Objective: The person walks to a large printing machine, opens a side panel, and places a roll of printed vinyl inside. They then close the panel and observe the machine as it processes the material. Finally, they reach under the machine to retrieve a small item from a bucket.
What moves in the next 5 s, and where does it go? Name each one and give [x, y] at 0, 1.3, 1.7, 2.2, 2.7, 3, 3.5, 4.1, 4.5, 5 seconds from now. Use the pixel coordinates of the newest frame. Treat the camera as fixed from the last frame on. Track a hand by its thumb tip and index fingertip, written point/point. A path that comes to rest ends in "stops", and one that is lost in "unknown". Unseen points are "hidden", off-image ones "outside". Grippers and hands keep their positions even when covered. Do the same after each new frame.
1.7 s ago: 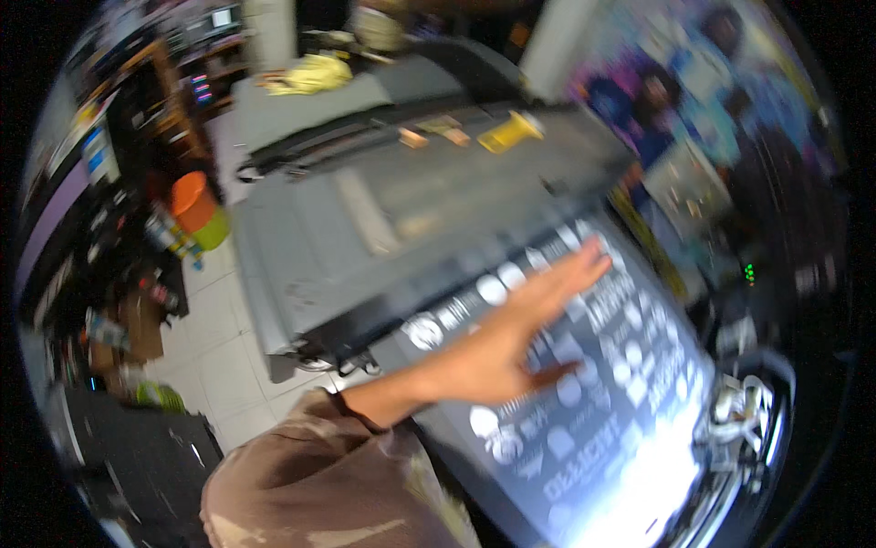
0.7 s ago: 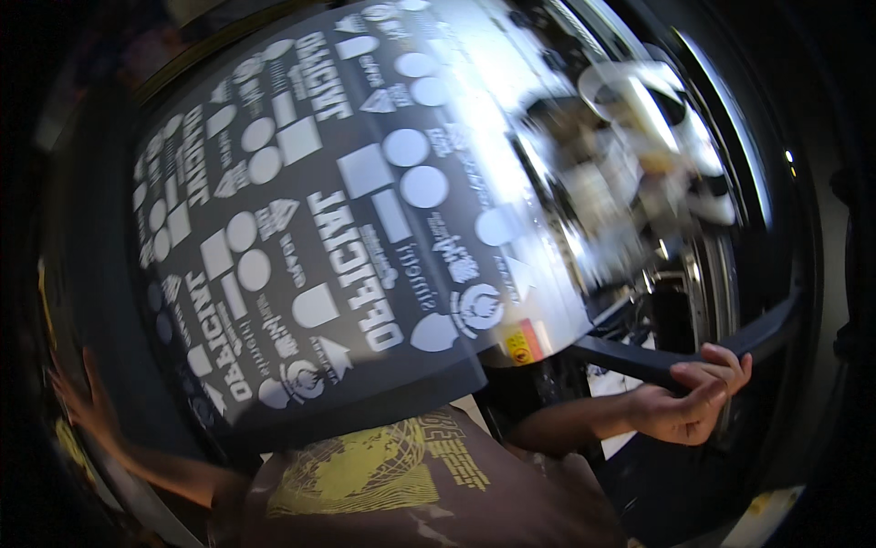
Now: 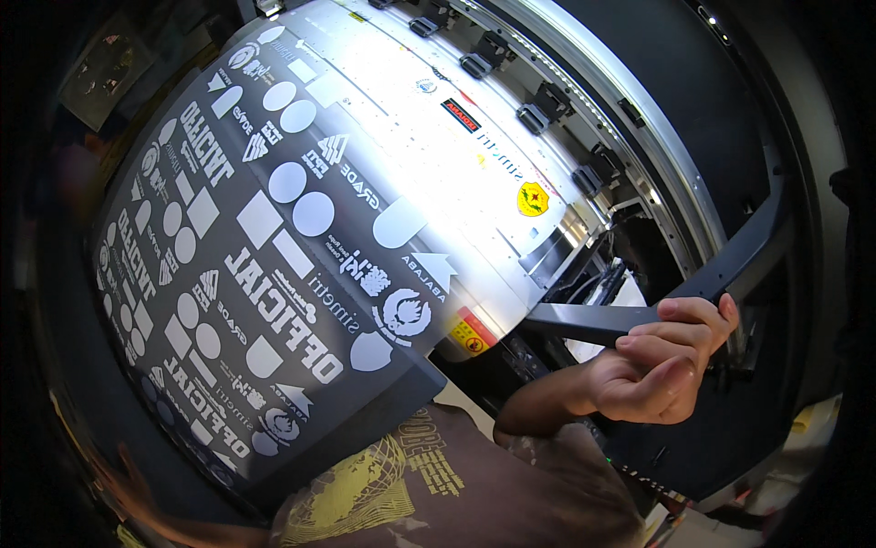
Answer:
right hand: [688, 362]/[624, 342] [690, 375]/[628, 342] [698, 390]/[626, 341] [701, 380]/[624, 339] [704, 374]/[627, 334] [707, 372]/[629, 334] [703, 366]/[629, 335] [702, 361]/[636, 334] stops

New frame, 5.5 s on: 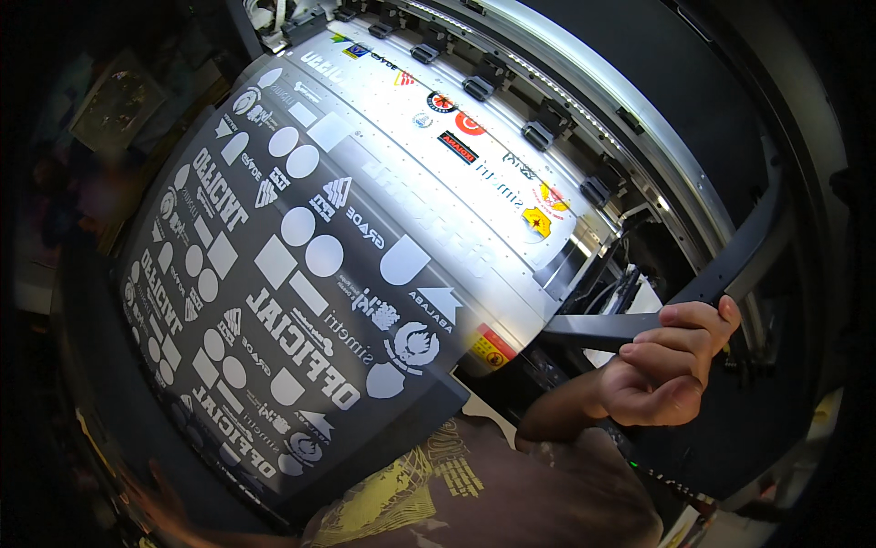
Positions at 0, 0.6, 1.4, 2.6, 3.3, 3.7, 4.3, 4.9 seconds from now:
right hand: [692, 383]/[631, 352] [696, 380]/[630, 349] [695, 373]/[635, 349] [697, 363]/[636, 341] [699, 359]/[641, 338] [699, 358]/[641, 338] [701, 352]/[639, 332] [701, 350]/[643, 334]

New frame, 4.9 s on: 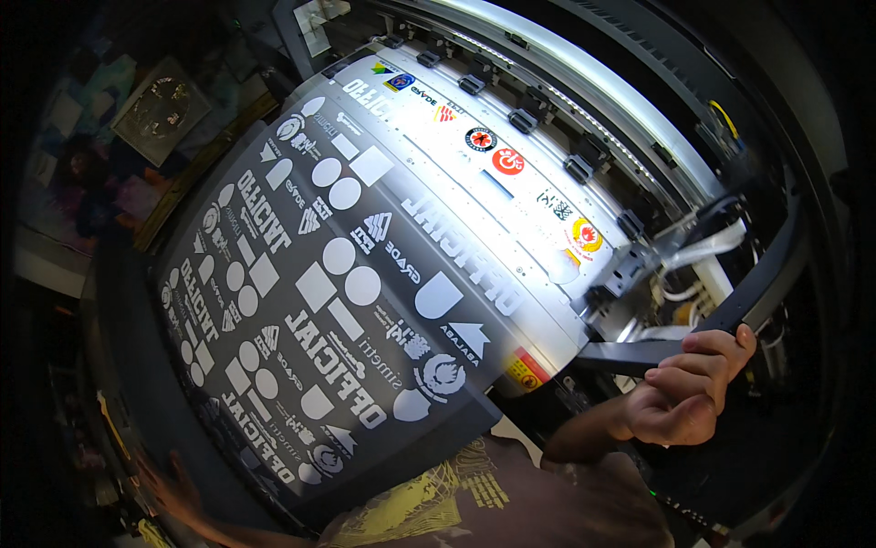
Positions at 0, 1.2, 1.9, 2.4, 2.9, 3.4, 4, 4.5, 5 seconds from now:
right hand: [703, 397]/[654, 379] [709, 392]/[660, 374] [708, 390]/[660, 370] [712, 387]/[656, 366] [713, 383]/[658, 361] [714, 387]/[658, 363] [719, 384]/[661, 360] [716, 375]/[660, 355] [697, 354]/[664, 337]

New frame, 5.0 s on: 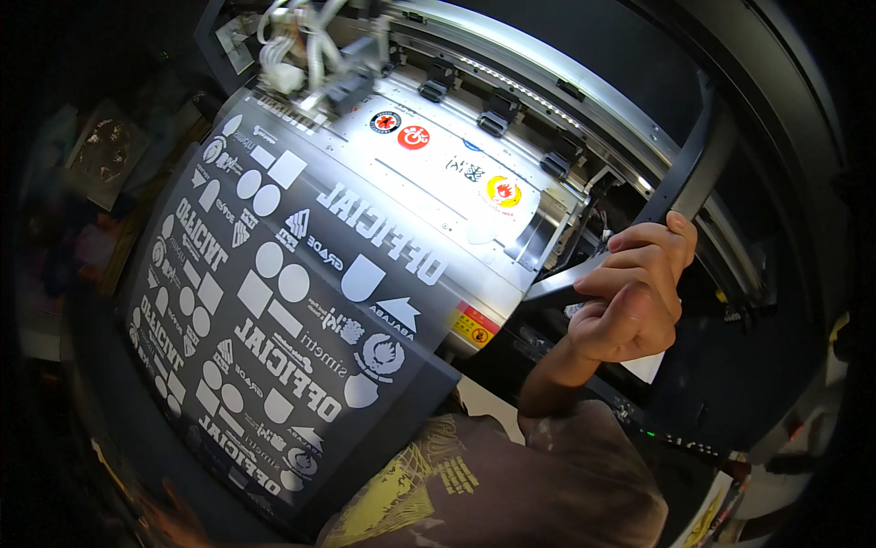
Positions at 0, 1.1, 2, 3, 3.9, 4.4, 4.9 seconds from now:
left hand: [168, 478]/[135, 485] [162, 486]/[136, 489] [170, 476]/[133, 484] [165, 480]/[132, 485] [446, 494]/[439, 469] [529, 415]/[529, 390] [499, 404]/[508, 383]
right hand: [617, 278]/[585, 270] [644, 276]/[593, 276] [639, 276]/[594, 281] [653, 292]/[597, 291] [548, 469]/[556, 465] [588, 489]/[587, 484] [543, 485]/[544, 480]

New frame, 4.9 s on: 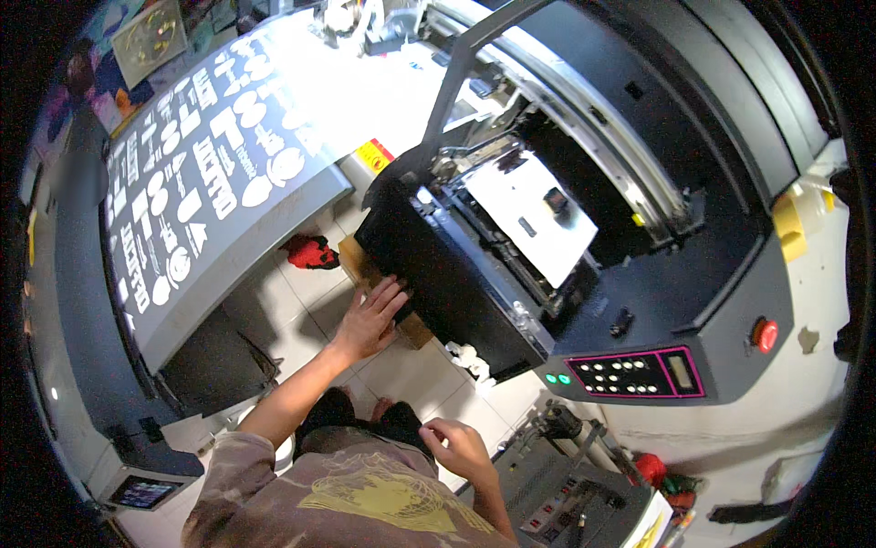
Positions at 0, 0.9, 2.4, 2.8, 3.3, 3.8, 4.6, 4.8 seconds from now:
left hand: [393, 324]/[405, 295] [406, 283]/[418, 285] [411, 283]/[409, 283] [467, 285]/[470, 277] [502, 247]/[506, 237] [503, 247]/[505, 238] [494, 258]/[492, 249] [493, 260]/[490, 251]
right hand: [424, 433]/[428, 431] [425, 360]/[427, 361] [513, 247]/[515, 239] stops

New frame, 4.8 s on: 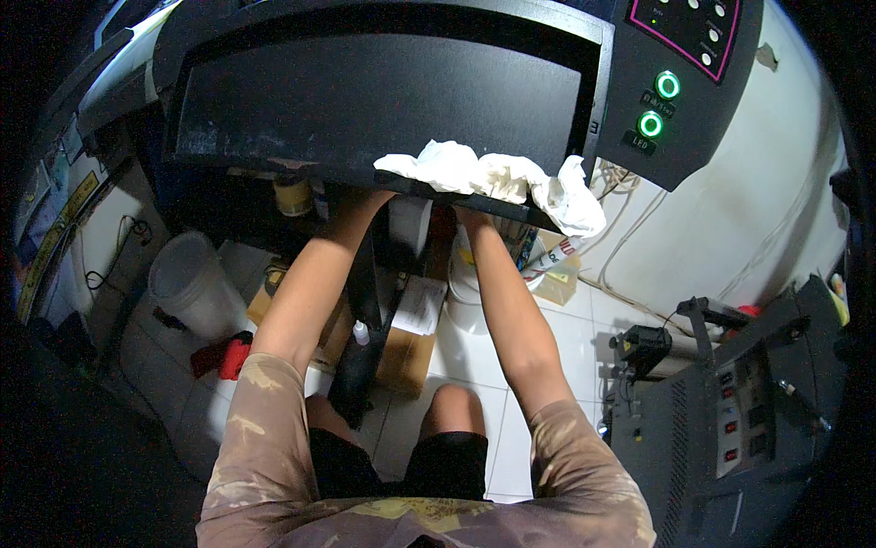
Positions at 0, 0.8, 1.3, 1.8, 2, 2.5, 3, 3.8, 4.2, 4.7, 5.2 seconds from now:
small translucent plastic bottle: hidden hidden hidden hidden [366, 334] [420, 251] [422, 243] [423, 241] [424, 241] [426, 238] [429, 235]
left hand: [421, 167]/[410, 160] [410, 172]/[407, 160] [415, 181]/[413, 168] [419, 188]/[417, 174] [418, 189]/[416, 174] [424, 188]/[421, 173] [428, 187]/[425, 170] [431, 180]/[428, 160] [430, 184]/[425, 162] stops
right hand: [445, 174]/[448, 163] [441, 242]/[432, 243] [320, 319]/[320, 301] [330, 330]/[333, 308] [367, 342]/[377, 326] [414, 270]/[429, 250] [416, 259]/[432, 241] [416, 257]/[431, 240] [419, 256]/[432, 240] [423, 257]/[441, 232] [426, 254]/[444, 231]

